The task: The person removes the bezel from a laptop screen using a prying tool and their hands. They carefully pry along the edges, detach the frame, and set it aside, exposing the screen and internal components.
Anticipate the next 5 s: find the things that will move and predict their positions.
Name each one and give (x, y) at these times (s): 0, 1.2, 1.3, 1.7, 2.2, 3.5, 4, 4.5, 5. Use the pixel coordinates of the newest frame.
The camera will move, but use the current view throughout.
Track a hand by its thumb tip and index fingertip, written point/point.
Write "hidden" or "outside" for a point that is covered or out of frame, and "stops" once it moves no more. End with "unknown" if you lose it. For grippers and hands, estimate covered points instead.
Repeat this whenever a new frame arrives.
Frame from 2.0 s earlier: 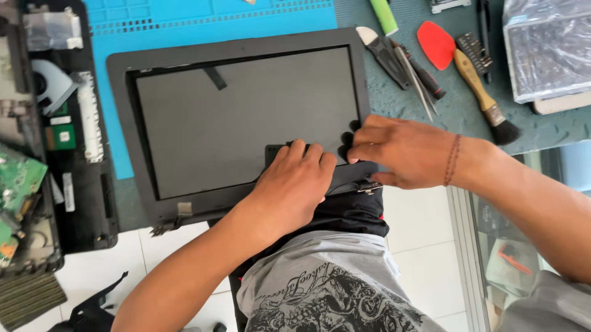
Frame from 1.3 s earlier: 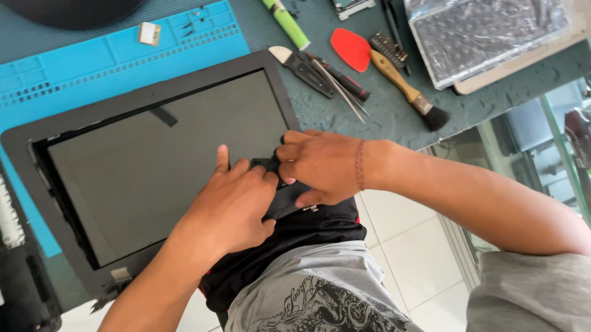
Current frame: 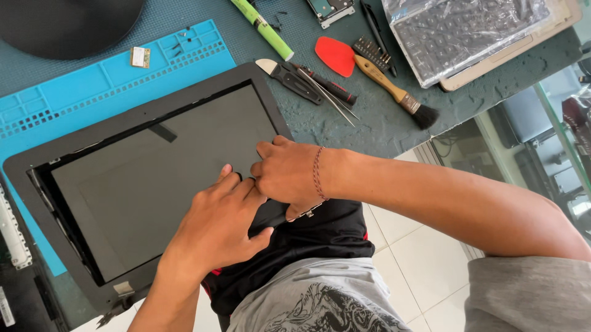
left hand: (268, 229)/(260, 200) (282, 227)/(274, 193) (282, 225)/(273, 194) (282, 220)/(271, 196) (279, 222)/(269, 196) (284, 213)/(270, 193) (284, 213)/(283, 186) (283, 212)/(282, 183) (282, 216)/(259, 206)
right hand: (291, 221)/(282, 188) (325, 200)/(298, 177) (325, 199)/(295, 177) (325, 199)/(290, 177) (288, 185)/(271, 153) (302, 173)/(313, 165) (300, 167)/(309, 162) (296, 166)/(307, 161) (301, 189)/(292, 182)

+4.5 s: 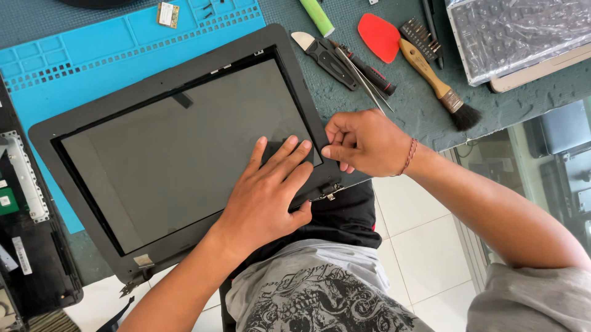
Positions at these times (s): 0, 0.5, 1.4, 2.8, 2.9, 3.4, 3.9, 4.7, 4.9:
laptop screen with black bezel: (189, 155) (189, 153) (186, 157) (199, 154) (199, 155) (199, 154) (199, 155) (201, 148) (199, 149)
left hand: (304, 200)/(307, 170) (301, 203)/(280, 190) (298, 209)/(280, 165) (237, 143)/(213, 79) (236, 143)/(213, 78) (239, 143)/(221, 69) (241, 136)/(201, 73) (241, 141)/(209, 65) (231, 131)/(199, 61)
right hand: (323, 154)/(336, 149) (325, 177)/(317, 169) (307, 195)/(302, 174) (308, 212)/(295, 178) (304, 213)/(294, 180) (287, 201)/(292, 184) (188, 238)/(192, 221) (186, 236)/(179, 212) (205, 246)/(183, 210)

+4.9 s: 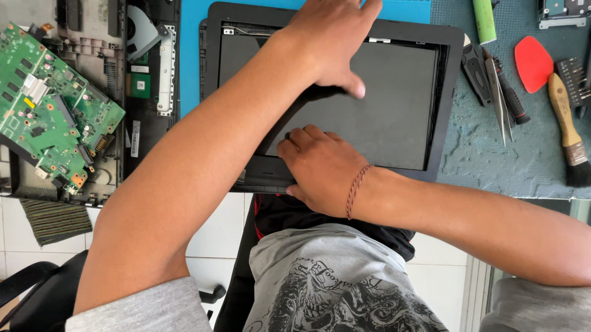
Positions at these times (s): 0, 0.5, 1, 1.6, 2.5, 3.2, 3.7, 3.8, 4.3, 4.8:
laptop screen with black bezel: (325, 103) (325, 102) (324, 100) (321, 103) (317, 107) (307, 110) (306, 108) (307, 106) stops
left hand: (358, 98)/(364, 21) (316, 18)/(328, 23) (330, 193)/(329, 150) (343, 197)/(348, 162) (401, 209)/(412, 163) (410, 197)/(423, 162) (413, 198)/(422, 163) (412, 198)/(422, 162) (405, 199)/(420, 162) (400, 190)/(415, 163)
right hand: (291, 194)/(287, 154) (315, 182)/(304, 161) (383, 193)/(378, 163) (443, 115)/(477, 98) (438, 178)/(444, 125) (431, 170)/(442, 151) (428, 180)/(439, 167) (430, 181)/(440, 166) (435, 176)/(442, 162) (434, 172)/(438, 154)

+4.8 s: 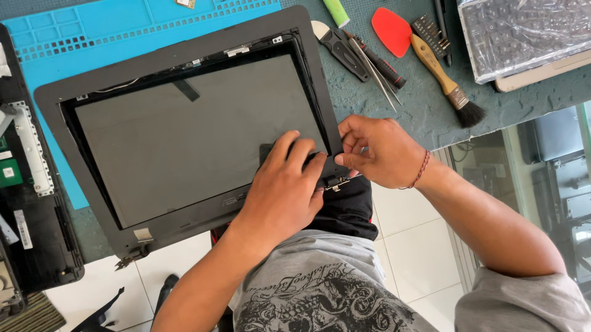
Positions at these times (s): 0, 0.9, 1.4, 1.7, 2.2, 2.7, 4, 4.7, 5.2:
left hand: (317, 189)/(319, 159) (314, 183)/(317, 158) (318, 182)/(315, 158) (316, 181)/(312, 154) (311, 178)/(309, 156) (224, 213)/(248, 183) (237, 218)/(215, 200) (317, 175)/(309, 147) (314, 176)/(305, 150)
right hand: (340, 162)/(339, 144) (341, 155)/(339, 131) (324, 126)/(338, 116) (323, 128)/(339, 113) (321, 125)/(331, 105) (315, 124)/(322, 91) (321, 176)/(325, 148) (330, 172)/(331, 162) (329, 170)/(329, 163)

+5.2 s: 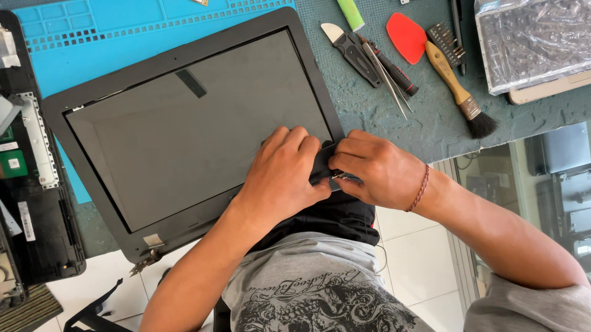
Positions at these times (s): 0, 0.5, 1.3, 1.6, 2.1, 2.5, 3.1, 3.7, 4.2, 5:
laptop screen with black bezel: (201, 129) (203, 129) (202, 132) (205, 128) (204, 129) (202, 129) (204, 130) (202, 130) (211, 130) (213, 128)
left hand: (319, 180)/(311, 154) (319, 180)/(312, 151) (327, 177)/(326, 130) (324, 177)/(319, 155) (325, 178)/(317, 154) (324, 177)/(312, 154) (330, 173)/(318, 143) (339, 165)/(334, 164) (233, 249)/(230, 255) (161, 289)/(126, 279)
right hand: (335, 175)/(335, 168) (336, 125)/(339, 109) (335, 130)/(345, 121) (334, 137)/(347, 118) (341, 158)/(353, 135) (341, 154)/(348, 134) (338, 143)/(337, 115) (342, 143)/(340, 119) stops

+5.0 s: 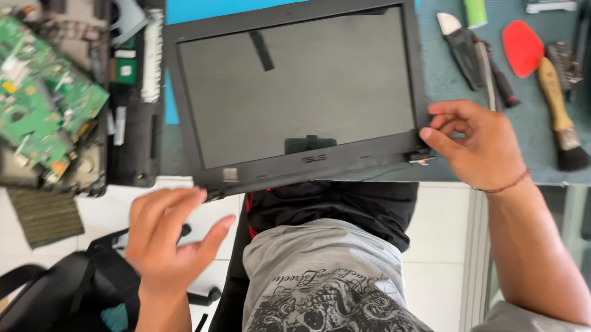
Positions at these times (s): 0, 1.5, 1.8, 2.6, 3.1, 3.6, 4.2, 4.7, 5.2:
laptop screen with black bezel: (297, 90) (314, 70) (313, 70) (307, 81) (310, 78) (307, 78) (312, 75) (324, 69) (306, 75)
black-handled prying knife: (461, 50) (461, 50) (461, 50) (461, 50) (461, 50) (467, 33) (466, 60) stops
metal tweezers: (487, 76) (487, 76) (487, 76) (487, 76) (487, 76) (485, 68) (483, 60) (544, 104) (502, 127)
left hand: (231, 217)/(203, 198) (420, 129)/(413, 145) (414, 134)/(409, 150) (414, 145)/(405, 154) (407, 129)/(398, 136) (407, 145)/(414, 144) (416, 129)/(425, 114) (416, 109)/(439, 98) (410, 147)/(411, 148)
right hand: (425, 133)/(428, 113) (431, 145)/(432, 144) (430, 145)/(429, 147) (491, 96)/(503, 78) (456, 79)/(469, 57) (484, 49)/(484, 39) (481, 87)/(496, 85) (518, 120)/(514, 111) (482, 143)/(486, 139)

